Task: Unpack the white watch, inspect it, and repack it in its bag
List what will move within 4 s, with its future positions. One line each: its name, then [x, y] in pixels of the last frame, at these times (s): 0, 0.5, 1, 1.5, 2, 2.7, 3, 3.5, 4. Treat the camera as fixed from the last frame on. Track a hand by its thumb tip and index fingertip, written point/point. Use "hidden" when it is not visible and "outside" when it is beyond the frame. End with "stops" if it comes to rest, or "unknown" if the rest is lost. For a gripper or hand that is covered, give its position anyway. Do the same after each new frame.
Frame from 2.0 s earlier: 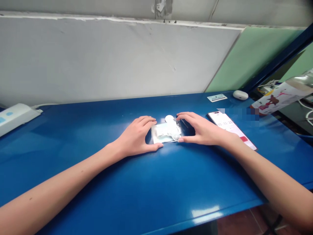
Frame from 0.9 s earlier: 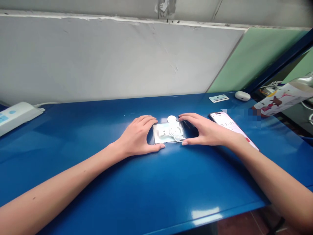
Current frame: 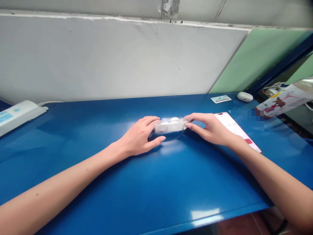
clear plastic bag with paper insert: [171, 127] [171, 131] [171, 132] [170, 132] [172, 131] [172, 134] [170, 133] stops
left hand: [163, 138]/[163, 124] [163, 142]/[164, 122] [164, 143]/[164, 125] [164, 143]/[164, 127] [164, 145]/[160, 123] stops
right hand: [187, 125]/[181, 124] [183, 126]/[181, 122] [183, 142]/[177, 120] [182, 143]/[177, 120] [184, 140]/[180, 119] [182, 145]/[176, 121] [179, 144]/[175, 122] [179, 145]/[176, 119] [175, 143]/[175, 119]

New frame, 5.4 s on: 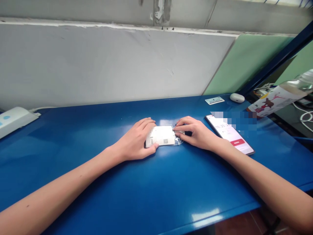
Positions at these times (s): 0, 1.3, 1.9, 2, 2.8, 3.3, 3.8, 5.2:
clear plastic bag with paper insert: [163, 136] [163, 133] [163, 132] [163, 132] [163, 134] [162, 131] [162, 133] [151, 132]
white wristwatch: hidden hidden [176, 129] [175, 129] [177, 130] [181, 116] [188, 111] [171, 101]
left hand: [158, 146]/[158, 128] [159, 144]/[158, 127] [159, 141]/[158, 126] [159, 141]/[159, 126] [159, 143]/[160, 127] [158, 140]/[158, 126] [159, 142]/[155, 117] [166, 126]/[176, 134]
right hand: [177, 134]/[172, 132] [175, 136]/[171, 131] [183, 131]/[179, 128] [182, 132]/[177, 127] [177, 135]/[170, 128] [186, 119]/[178, 112] [189, 115]/[191, 96] [158, 104]/[166, 116]

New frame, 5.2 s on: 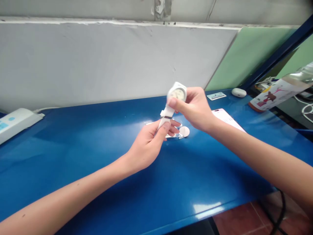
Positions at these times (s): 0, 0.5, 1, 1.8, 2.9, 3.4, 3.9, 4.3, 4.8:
white wristwatch: [177, 96] [163, 110] [161, 110] [161, 109] [164, 108] [163, 108] [170, 99] [165, 106] [160, 117]
left hand: [172, 121]/[181, 128] [178, 128]/[186, 135] [172, 127]/[182, 134] [173, 127]/[178, 133] [169, 126]/[180, 131] [170, 128]/[182, 133] [158, 115]/[178, 127] [169, 122]/[171, 115] [169, 124]/[173, 126]
right hand: [165, 99]/[171, 111] [159, 97]/[144, 108] [159, 97]/[144, 107] [161, 97]/[144, 110] [157, 99]/[149, 107] [157, 97]/[144, 109] [172, 86]/[158, 89] [161, 93]/[157, 100] [153, 106]/[153, 109]

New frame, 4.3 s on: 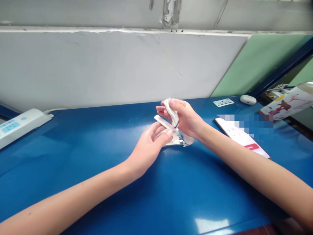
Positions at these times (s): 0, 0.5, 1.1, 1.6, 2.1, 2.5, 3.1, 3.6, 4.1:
white wristwatch: [171, 113] [165, 124] [167, 121] [171, 124] [165, 108] [175, 127] [179, 131] [183, 126] [189, 126]
left hand: [175, 130]/[176, 121] [174, 131]/[179, 133] [178, 133]/[182, 137] [182, 136]/[185, 144] [173, 125]/[175, 125] [167, 133]/[170, 121] [166, 136]/[172, 125] [173, 146]/[168, 126] [171, 142]/[169, 129]
right hand: [168, 99]/[163, 106] [159, 112]/[159, 115] [167, 97]/[149, 109] [168, 95]/[150, 107] [171, 99]/[162, 104] [183, 123]/[176, 125] [179, 133]/[177, 128] [189, 120]/[188, 122] [196, 120]/[194, 123]

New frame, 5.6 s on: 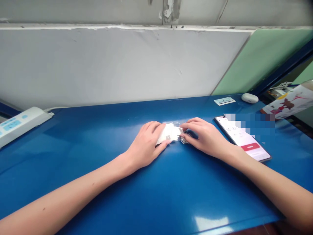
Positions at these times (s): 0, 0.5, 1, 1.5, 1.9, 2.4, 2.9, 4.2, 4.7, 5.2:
clear plastic bag with paper insert: [170, 133] [169, 133] [170, 134] [169, 134] [169, 135] [169, 134] [169, 135] [177, 127] [175, 136] [174, 139]
white wristwatch: [176, 131] hidden hidden hidden hidden hidden hidden [181, 123] [176, 133] [174, 136]
right hand: [182, 134]/[179, 129] [181, 141]/[172, 122] [188, 126]/[182, 120] [180, 139]/[175, 133] [180, 139]/[172, 134] [180, 140]/[171, 138] [175, 146]/[169, 140] [194, 118]/[192, 118] [184, 124]/[180, 121] [182, 132]/[176, 123]

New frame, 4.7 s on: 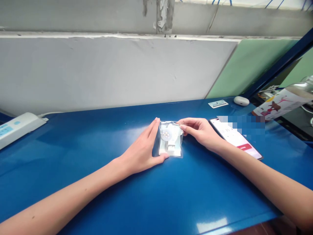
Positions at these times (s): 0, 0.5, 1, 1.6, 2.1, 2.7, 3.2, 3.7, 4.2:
clear plastic bag with paper insert: [171, 139] [170, 142] [168, 140] [169, 140] [170, 140] [169, 140] [170, 140] [166, 135] [167, 138]
left hand: [166, 156]/[161, 119] [169, 155]/[165, 129] [168, 151]/[163, 128] [164, 146]/[165, 131] [161, 143]/[160, 135] [167, 154]/[162, 127] [166, 154]/[163, 128] [162, 142]/[155, 127] [162, 147]/[159, 128]
right hand: [179, 127]/[175, 125] [178, 135]/[172, 127] [174, 154]/[170, 126] [176, 153]/[170, 126] [176, 153]/[170, 125] [176, 154]/[171, 123] [176, 152]/[171, 124] [180, 133]/[176, 129] [179, 142]/[173, 126]

